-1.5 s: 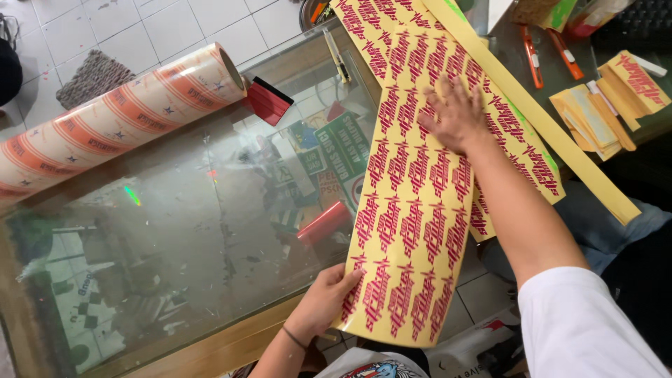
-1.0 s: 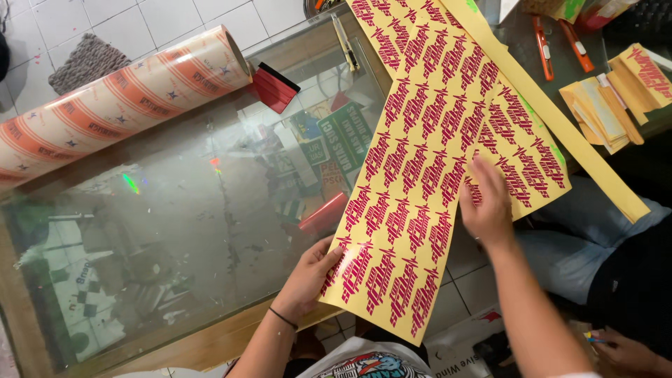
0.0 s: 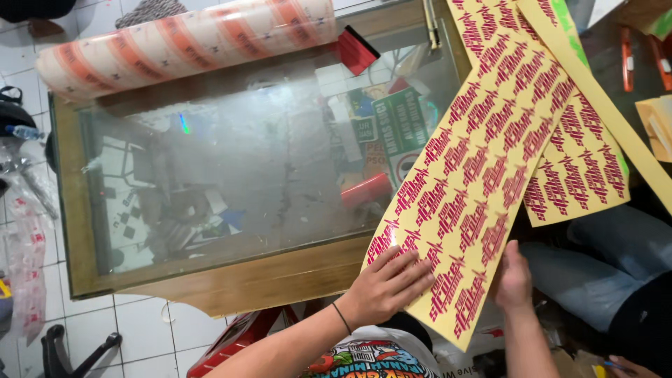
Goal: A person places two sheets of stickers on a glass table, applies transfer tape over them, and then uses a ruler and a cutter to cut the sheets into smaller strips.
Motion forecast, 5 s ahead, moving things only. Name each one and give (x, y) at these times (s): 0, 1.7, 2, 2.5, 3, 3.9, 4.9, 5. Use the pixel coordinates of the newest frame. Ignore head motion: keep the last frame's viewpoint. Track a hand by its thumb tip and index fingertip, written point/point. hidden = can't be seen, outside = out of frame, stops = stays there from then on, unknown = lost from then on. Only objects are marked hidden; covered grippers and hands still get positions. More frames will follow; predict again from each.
yellow sticker sheet with red logos: (475, 181) (256, 269) (236, 241) (206, 203) (208, 201) (220, 207) (231, 207) (231, 208)
left hand: (421, 299)/(435, 283) (51, 323)/(79, 304) (57, 281)/(77, 274) (58, 258)/(64, 252) (56, 256)/(65, 255) (80, 256)/(86, 253) (97, 252)/(101, 255) (98, 253)/(101, 255)
right hand: (506, 246)/(486, 237) (440, 222)/(427, 221) (392, 236)/(405, 220) (370, 189)/(370, 186) (372, 184)/(376, 181) (372, 193)/(375, 193) (377, 195)/(383, 200) (377, 195)/(382, 200)

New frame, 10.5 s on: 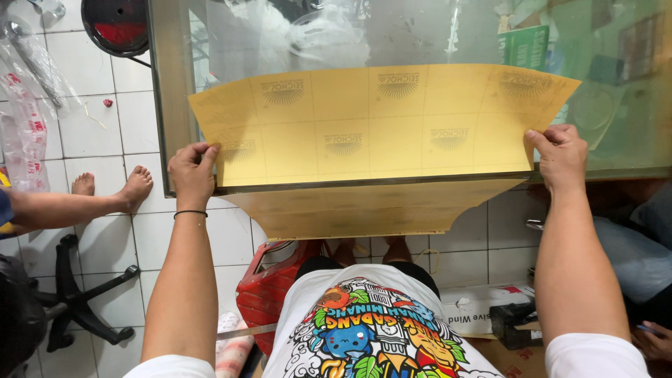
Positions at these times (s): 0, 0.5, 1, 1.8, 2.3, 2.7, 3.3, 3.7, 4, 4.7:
left hand: (217, 152)/(213, 153) (222, 152)/(215, 154) (224, 152)/(213, 149) (304, 150)/(299, 141) (301, 151)/(298, 147) (301, 152)/(297, 145) (385, 142)/(384, 124) (444, 145)/(442, 111) (336, 124)/(324, 92) (319, 170)/(307, 128)
right hand: (530, 137)/(536, 145) (524, 139)/(534, 144) (523, 140)/(546, 119) (346, 155)/(353, 121) (470, 106)/(496, 76) (443, 133)/(463, 100) (467, 120)/(482, 91) (462, 122)/(475, 96) stops

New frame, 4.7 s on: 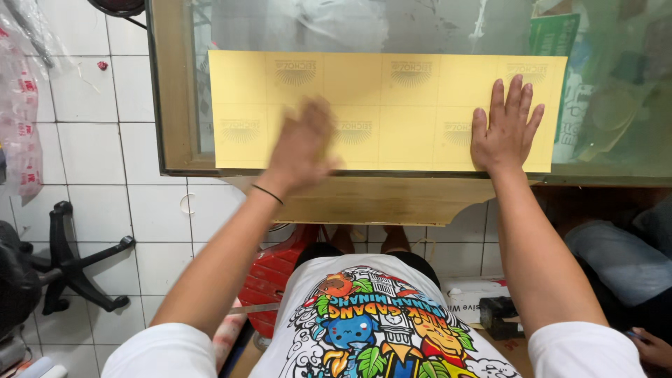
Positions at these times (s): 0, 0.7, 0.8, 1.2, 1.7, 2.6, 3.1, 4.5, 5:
left hand: (327, 154)/(317, 109) (257, 184)/(255, 170) (257, 183)/(255, 168) (258, 183)/(244, 173) (355, 104)/(348, 97) (327, 83)/(323, 83) (252, 97)/(226, 86) (247, 90)/(223, 76) (387, 133)/(380, 104)
right hand: (483, 117)/(502, 85) (433, 163)/(455, 128) (411, 192)/(426, 156) (506, 192)/(532, 163) (439, 114)/(451, 90) (504, 92)/(514, 74) (526, 93)/(541, 76) (546, 93)/(567, 74) (429, 142)/(440, 104)

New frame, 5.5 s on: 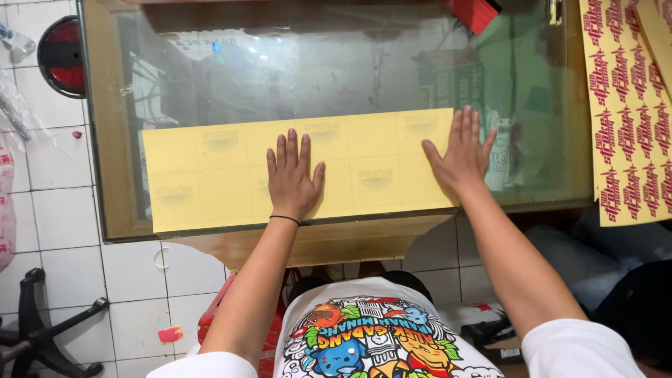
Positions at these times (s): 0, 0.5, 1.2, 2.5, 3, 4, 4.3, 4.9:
left hand: (324, 171)/(307, 143) (323, 169)/(307, 142) (263, 157)/(241, 146) (161, 213)/(140, 202) (315, 206)/(306, 177) (222, 183)/(197, 173) (219, 181)/(195, 171) (217, 181)/(193, 161)
right hand: (423, 148)/(454, 120) (400, 153)/(414, 130) (396, 148)/(403, 130) (395, 149)/(400, 131) (396, 149)/(401, 131) (356, 157)/(364, 136) (246, 197)/(248, 165) (224, 183)/(222, 153)

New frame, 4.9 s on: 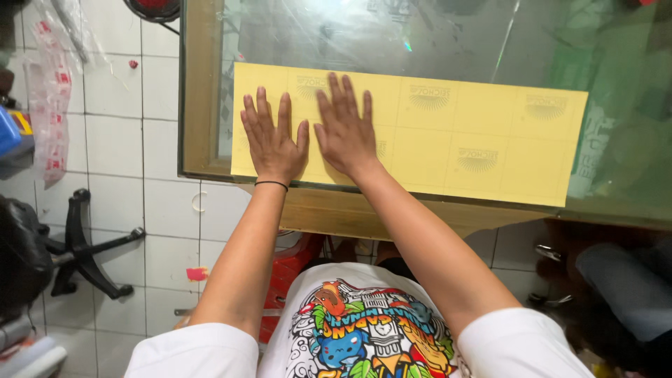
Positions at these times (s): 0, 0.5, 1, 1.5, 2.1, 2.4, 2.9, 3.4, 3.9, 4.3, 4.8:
left hand: (307, 127)/(287, 100) (308, 127)/(284, 95) (306, 126)/(277, 95) (306, 128)/(278, 96) (300, 130)/(272, 102) (294, 134)/(278, 114) (378, 199)/(375, 189) (292, 192)/(290, 183) (269, 190)/(261, 176) (311, 146)/(293, 125) (348, 130)/(327, 121)
right hand: (317, 130)/(320, 96) (406, 122)/(426, 88) (514, 114)/(561, 86) (472, 131)/(503, 98) (517, 127)/(581, 89) (515, 128)/(558, 97) (410, 206)/(409, 188) (489, 214)/(493, 199) (535, 217)/(543, 205) (486, 152)/(499, 133) (538, 127)/(555, 112)

